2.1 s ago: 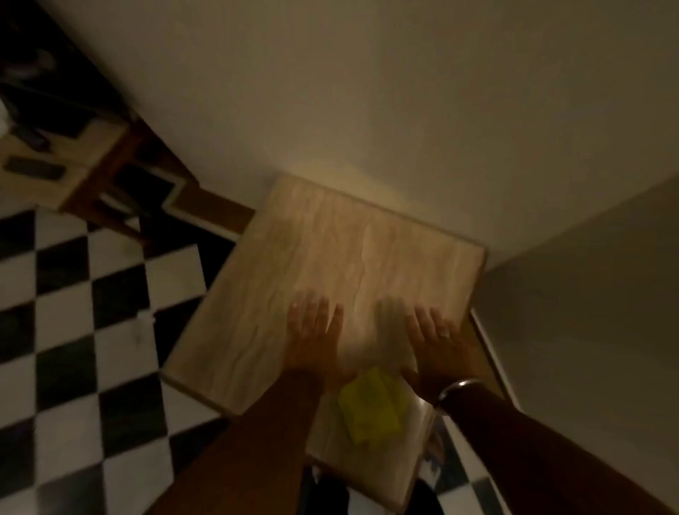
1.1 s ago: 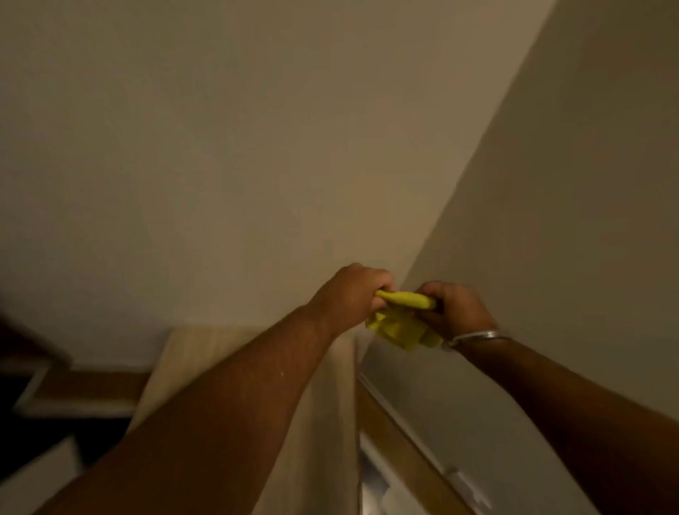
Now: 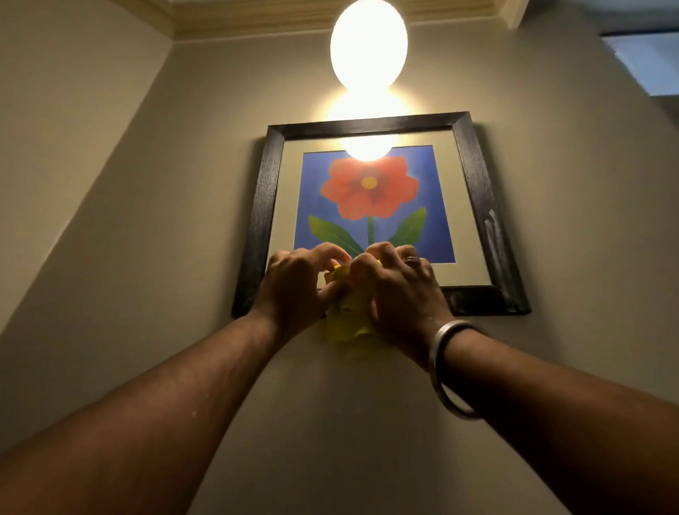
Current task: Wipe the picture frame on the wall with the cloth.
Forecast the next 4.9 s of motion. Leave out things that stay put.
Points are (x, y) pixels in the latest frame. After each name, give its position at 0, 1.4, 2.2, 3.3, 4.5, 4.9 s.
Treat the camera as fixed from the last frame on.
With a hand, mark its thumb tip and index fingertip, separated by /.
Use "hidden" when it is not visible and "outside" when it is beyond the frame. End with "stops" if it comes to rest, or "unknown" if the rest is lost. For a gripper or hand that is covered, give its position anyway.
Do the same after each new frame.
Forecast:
yellow cloth: (353, 310) (396, 295) (370, 266) (443, 283) (503, 291) (484, 225)
left hand: (350, 280)/(344, 258) (309, 274)/(288, 223) (303, 269)/(277, 223) (326, 292)/(293, 228) (327, 291)/(300, 231) (328, 291)/(298, 231)
right hand: (365, 292)/(357, 265) (366, 321)/(370, 278) (354, 290)/(335, 260) (396, 299)/(400, 255) (525, 312)/(486, 268) (498, 229)/(485, 219)

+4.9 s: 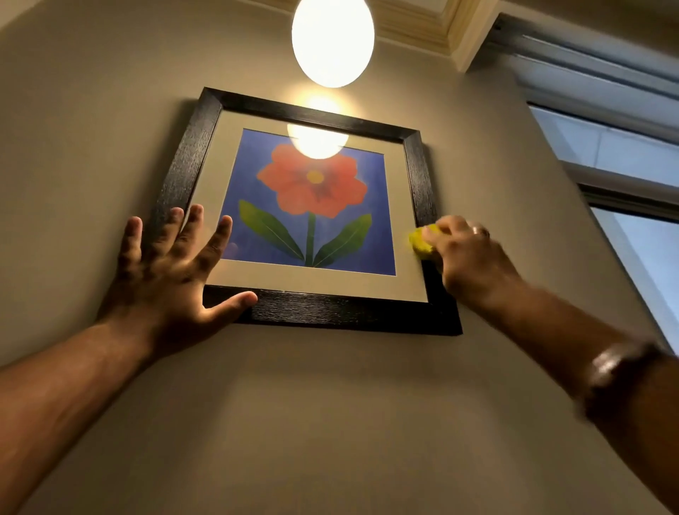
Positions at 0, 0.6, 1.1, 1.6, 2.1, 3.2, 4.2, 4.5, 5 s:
yellow cloth: (425, 242) (420, 246) (412, 200) (440, 297) (431, 290) (430, 253) (415, 188) (458, 308) (419, 302)
left hand: (251, 291)/(224, 213) (252, 292)/(228, 217) (269, 293)/(251, 215) (359, 306)/(348, 235) (359, 306)/(346, 233) (362, 306)/(348, 230) (360, 305)/(346, 232) (339, 296)/(345, 231) (330, 294)/(341, 235)
right hand: (440, 248)/(427, 236) (425, 257)/(419, 229) (402, 203)/(411, 176) (418, 303)/(418, 255) (426, 305)/(431, 257) (442, 253)/(426, 239) (418, 193)/(412, 172) (422, 314)/(415, 274) (407, 328)/(383, 285)

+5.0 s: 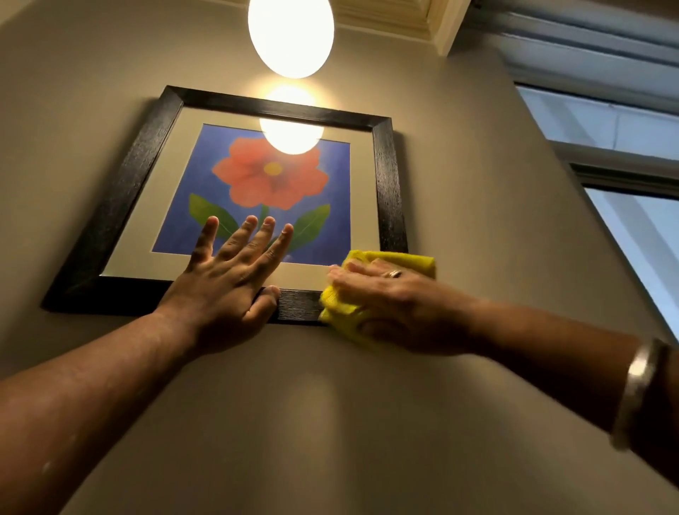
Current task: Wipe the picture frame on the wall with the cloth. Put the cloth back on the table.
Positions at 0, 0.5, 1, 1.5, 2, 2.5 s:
yellow cloth: (371, 289) (384, 301) (389, 286) (394, 311) outside hidden
left hand: (276, 283)/(286, 221) (276, 283)/(284, 219) (273, 287)/(290, 229) (279, 293)/(278, 226) outside unknown
right hand: (358, 317)/(334, 272) (384, 328)/(359, 270) (351, 309)/(356, 249) (401, 283)/(386, 262) outside unknown

